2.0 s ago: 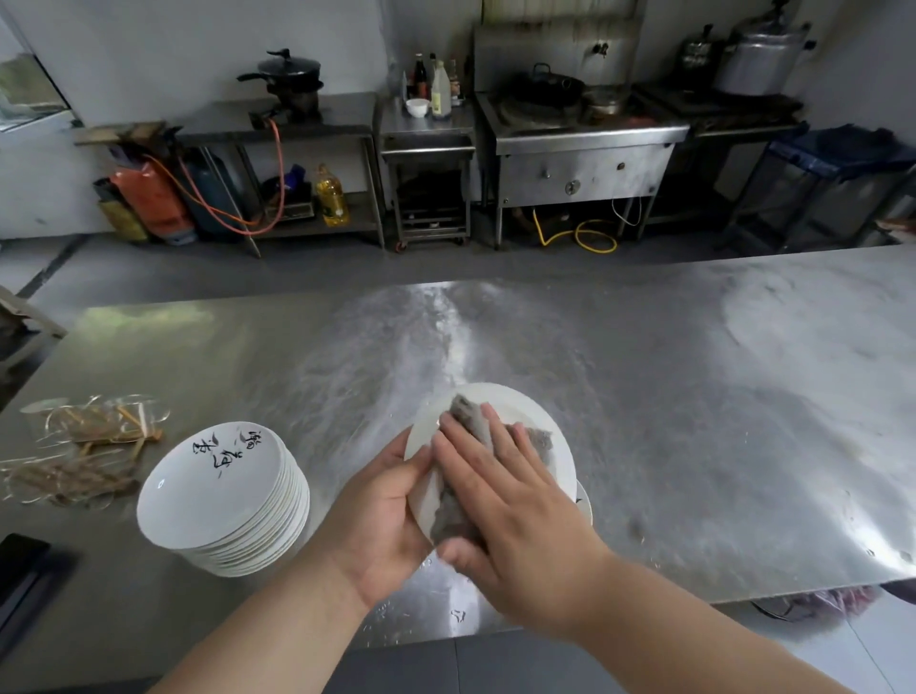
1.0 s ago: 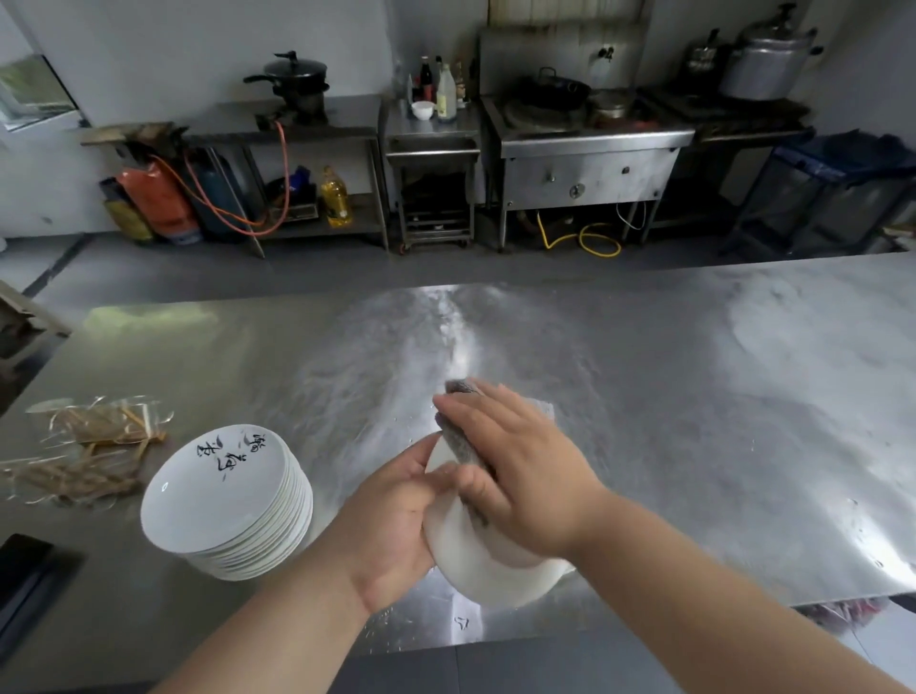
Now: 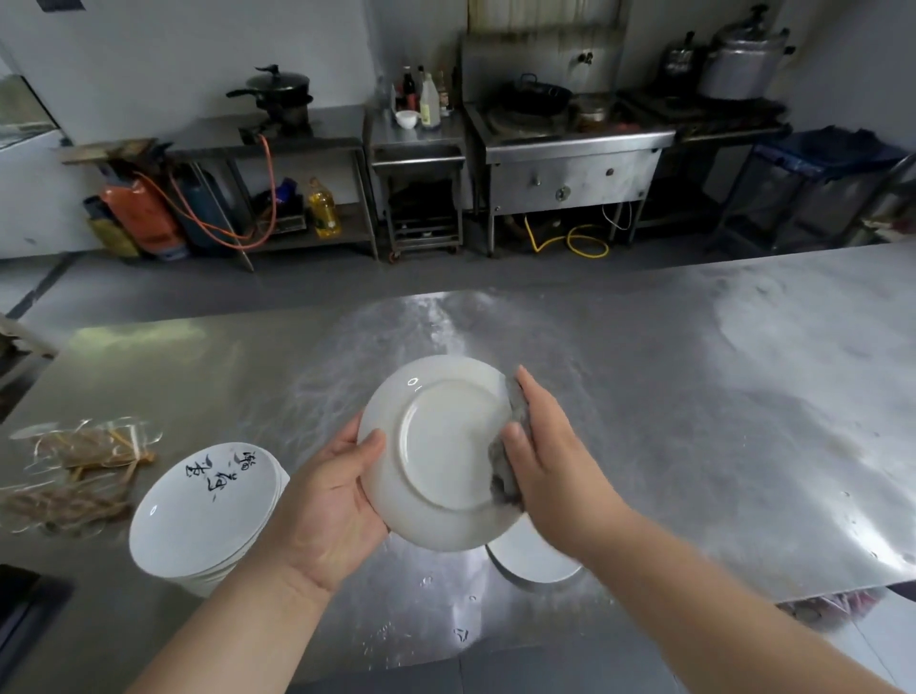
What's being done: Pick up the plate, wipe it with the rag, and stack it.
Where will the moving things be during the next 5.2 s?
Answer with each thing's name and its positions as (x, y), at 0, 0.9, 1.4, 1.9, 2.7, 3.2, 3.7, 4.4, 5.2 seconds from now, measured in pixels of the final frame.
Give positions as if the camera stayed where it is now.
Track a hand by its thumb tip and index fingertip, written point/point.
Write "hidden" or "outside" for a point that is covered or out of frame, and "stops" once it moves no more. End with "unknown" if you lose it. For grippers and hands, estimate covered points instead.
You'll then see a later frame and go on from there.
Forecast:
white plate with black calligraphy: (447, 452) (466, 475) (452, 440) (447, 455) (500, 453) (533, 545) (538, 512) (535, 525) (551, 516)
gray rag: (508, 446) (526, 435) (523, 470) (521, 429) (563, 471) (647, 578) (619, 521) (600, 525) (352, 485)
left hand: (390, 435)/(418, 403) (423, 447)/(466, 442) (426, 448)/(467, 436) (396, 438)/(444, 426) (462, 444)/(508, 448) (501, 513)/(496, 519) (491, 509)/(499, 502) (495, 518)/(472, 507) (235, 471)/(230, 488)
right hand: (508, 425)/(507, 375) (512, 425)/(512, 379) (502, 464)/(536, 402) (501, 448)/(499, 382) (560, 453)/(563, 439) (603, 535)/(615, 561) (606, 517)/(607, 493) (591, 526)/(587, 504) (330, 472)/(335, 469)

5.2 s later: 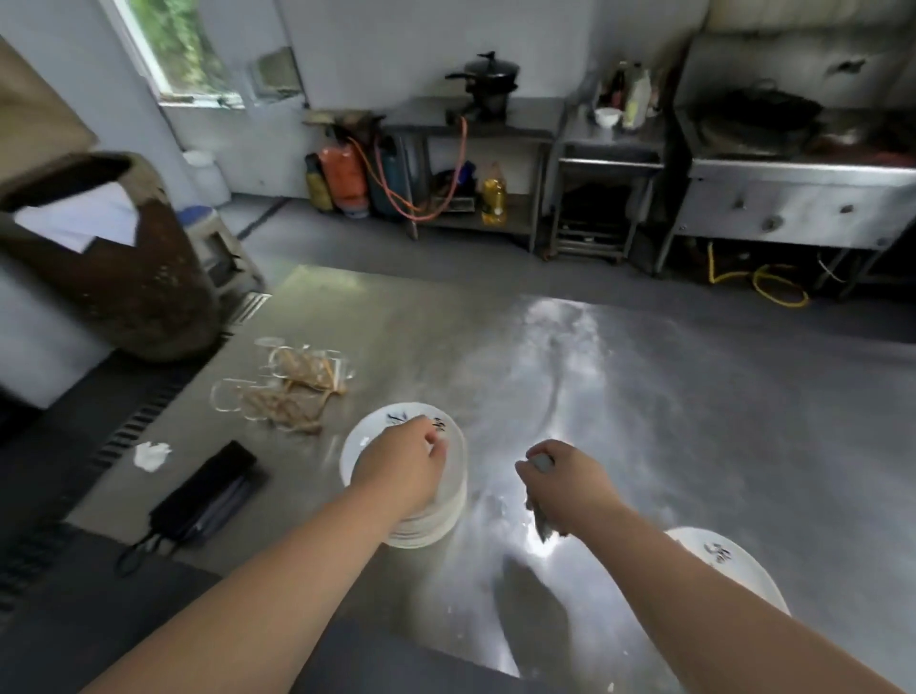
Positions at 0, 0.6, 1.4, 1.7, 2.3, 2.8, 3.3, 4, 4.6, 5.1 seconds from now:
white plate with black calligraphy: (398, 448) (401, 457) (485, 455) (567, 508) (714, 547) (720, 545) (699, 517) (715, 519) (717, 498) (746, 546)
gray rag: (542, 489) (467, 467) (577, 507) (673, 507) (749, 516) (732, 531) (734, 555) (787, 518) (766, 599) (792, 501)
left hand: (437, 436)/(429, 449) (355, 437)/(338, 446) (425, 438)/(438, 426) (507, 492)/(532, 468) (644, 516)/(665, 497) (646, 506)/(676, 500) (635, 508)/(660, 483) (659, 516)/(672, 478) (648, 501)/(683, 470) (677, 521)/(711, 496)
right hand: (525, 469)/(526, 467) (456, 459)/(462, 460) (566, 477)/(562, 467) (671, 506)/(676, 444) (664, 580)/(675, 476) (673, 669)/(655, 523) outside/(666, 556) (759, 587)/(757, 467) outside/(710, 580) (812, 532)/(777, 439)

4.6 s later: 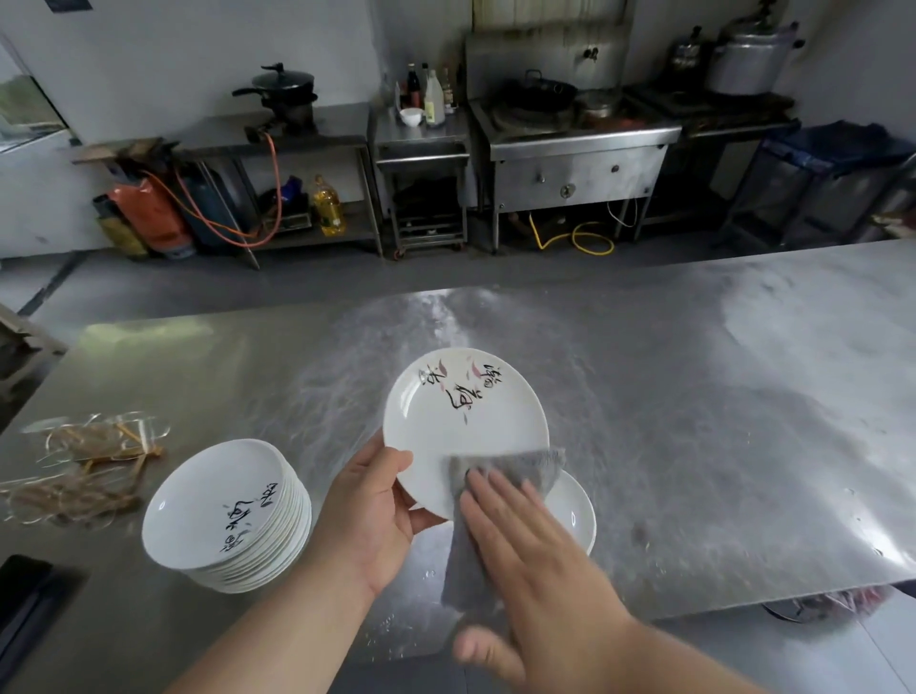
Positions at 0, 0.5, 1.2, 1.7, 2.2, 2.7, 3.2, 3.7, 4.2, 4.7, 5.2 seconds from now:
white plate with black calligraphy: (465, 435) (480, 467) (497, 510) (479, 477) (483, 454) (456, 448) (450, 435) (432, 430) (440, 452) (459, 467) (470, 482)
gray rag: (494, 504) (498, 419) (523, 461) (543, 504) (543, 494) (522, 431) (509, 473) (497, 445) (492, 509) (544, 461) (465, 455)
left hand: (412, 458)/(428, 421) (423, 467)/(444, 436) (425, 503)/(450, 469) (420, 487)/(440, 458) (433, 480)/(440, 438) (389, 422)/(414, 419) (377, 432)/(397, 417) (373, 414)/(388, 412) (377, 447)/(389, 436) (406, 454)/(433, 456) (424, 455)/(448, 428)
right hand: (449, 618)/(469, 505) (503, 438)/(489, 372) (523, 440)/(501, 406) (554, 465)/(560, 482) (551, 455)/(567, 480) (529, 413)/(549, 436) (522, 446)/(530, 473) (508, 415)/(520, 445) (502, 469)/(508, 495) (545, 446)/(514, 438) (435, 502)/(445, 418)

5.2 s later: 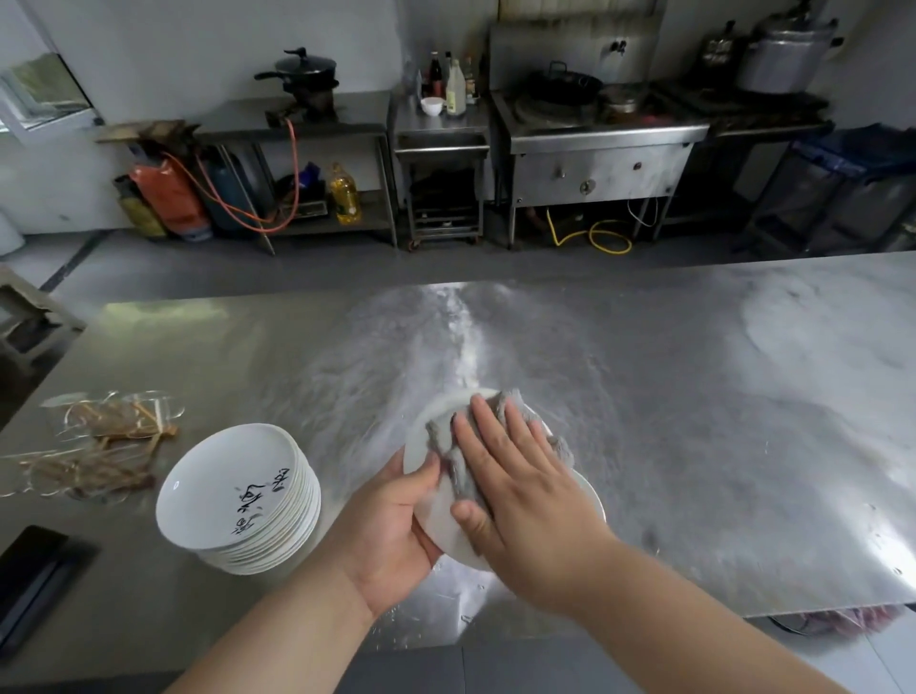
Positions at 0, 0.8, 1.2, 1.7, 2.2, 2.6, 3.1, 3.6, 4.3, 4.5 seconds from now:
white plate with black calligraphy: (487, 478) (494, 513) (480, 518) (469, 497) (473, 461) (478, 452) (461, 453) (480, 441) (475, 421) (493, 422)
gray rag: (484, 451) (472, 456) (481, 450) (489, 422) (524, 417) (538, 419) (523, 448) (546, 418) (542, 398) (531, 460)
left hand: (441, 449)/(465, 423) (459, 487)/(474, 442) (447, 483)/(470, 456) (426, 464)/(453, 434) (421, 451)/(444, 417) (447, 464)/(461, 424) (419, 438)/(452, 428) (468, 444)/(486, 426) (428, 407)/(462, 398) (457, 404)/(505, 420)
right hand: (452, 497)/(464, 413) (442, 521)/(440, 431) (465, 481)/(461, 412) (492, 436)/(471, 380) (533, 402)/(529, 352) (531, 406)/(533, 360) (509, 452)/(544, 391) (529, 421)/(537, 365) (536, 404)/(554, 362) (487, 499)/(539, 434)

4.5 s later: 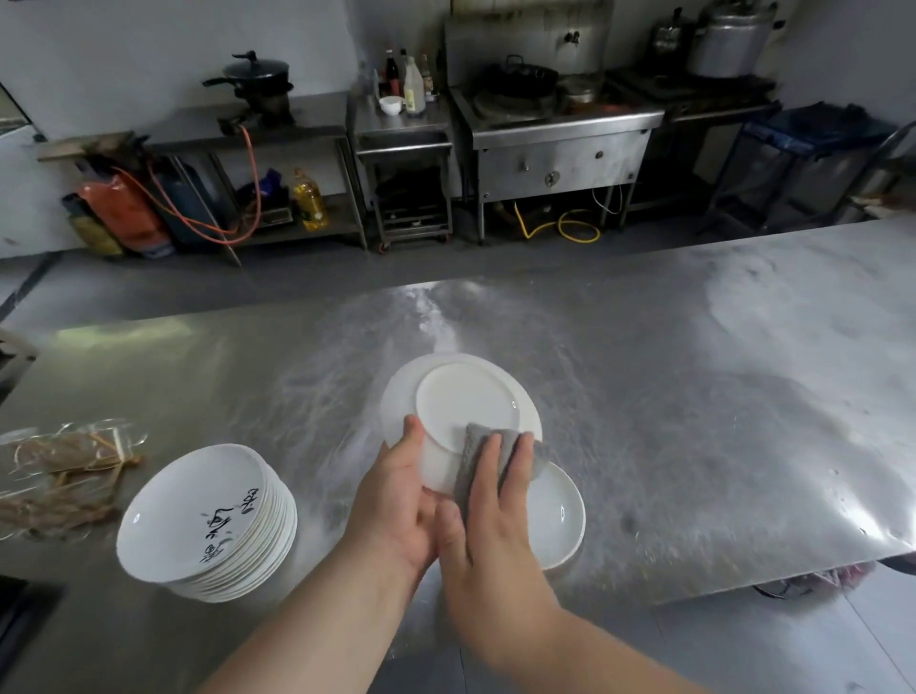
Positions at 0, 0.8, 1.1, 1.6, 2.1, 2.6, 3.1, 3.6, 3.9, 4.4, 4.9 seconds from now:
white plate with black calligraphy: (461, 424) (542, 490) (541, 490) (534, 510) (527, 506) (521, 526) stops
white plate with black calligraphy: (190, 512) (190, 512) (190, 512) (190, 512) (190, 512) (190, 512) (191, 513) (177, 491) (250, 480) (386, 470) (448, 464)
gray rag: (494, 461) (642, 542) (614, 515) (592, 515) (575, 502) (313, 471) (260, 496) (262, 500) (313, 431) (434, 411) (499, 398)
left hand: (419, 409)/(471, 421) (464, 445)/(503, 471) (483, 469)/(479, 460) (479, 498)/(462, 493) (468, 485)/(444, 480) (201, 480)/(185, 484) (127, 526)/(110, 553) (111, 506)/(117, 507) (186, 510)/(208, 457) (316, 483)/(340, 428) (385, 481)/(410, 426)
right hand: (450, 505)/(502, 433) (602, 472)/(604, 503) (597, 493)/(598, 482) (583, 503)/(589, 510) (566, 495)/(571, 499) (298, 468)/(302, 467) (244, 496)/(258, 491) (245, 483)/(245, 477) (300, 438)/(321, 391) (344, 522)/(371, 399) (409, 502)/(416, 381)

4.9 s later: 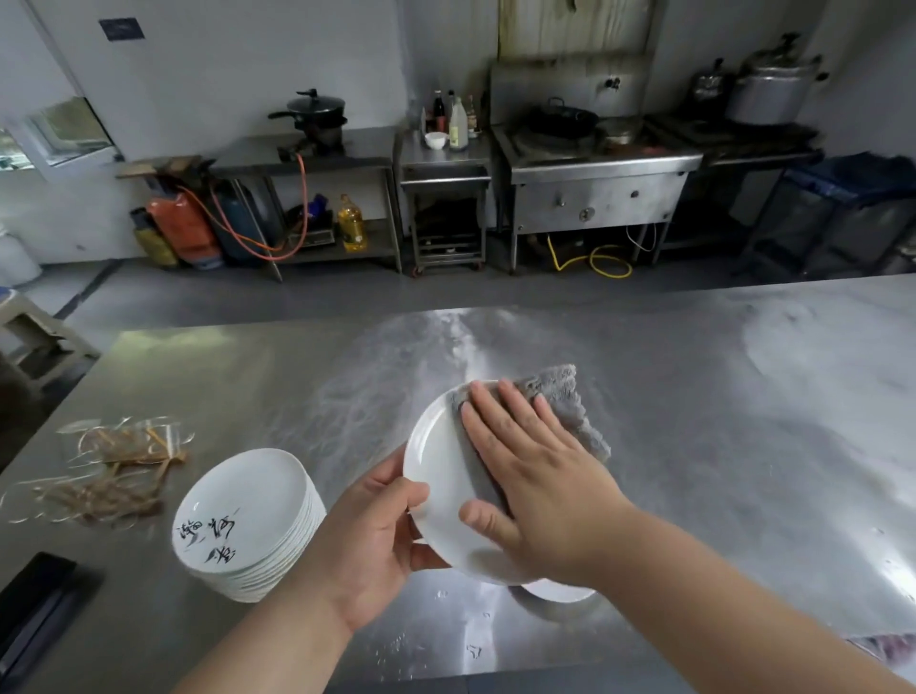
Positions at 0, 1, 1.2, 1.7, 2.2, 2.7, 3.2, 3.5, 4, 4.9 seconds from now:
white plate with black calligraphy: (490, 482) (486, 456) (477, 459) (458, 449) (475, 469) (483, 515) (463, 461) (459, 440) (446, 452) (427, 443)
gray rag: (544, 422) (505, 456) (488, 505) (495, 497) (501, 459) (527, 465) (526, 505) (517, 459) (509, 464) (489, 435)
left hand: (431, 493)/(455, 443) (433, 475)/(446, 424) (419, 485)/(441, 438) (410, 479)/(419, 440) (415, 485)/(440, 445) (409, 507)/(451, 445) (406, 490)/(421, 445) (409, 488)/(421, 440) (388, 439)/(408, 433) (355, 427)/(380, 429)
right hand: (457, 513)/(465, 401) (469, 538)/(480, 423) (456, 594)/(460, 469) (457, 564)/(486, 458) (473, 505)/(478, 423) (514, 419)/(542, 428) (527, 438)/(542, 446) (524, 405)/(531, 407) (517, 404)/(533, 433) (495, 381)/(508, 408)

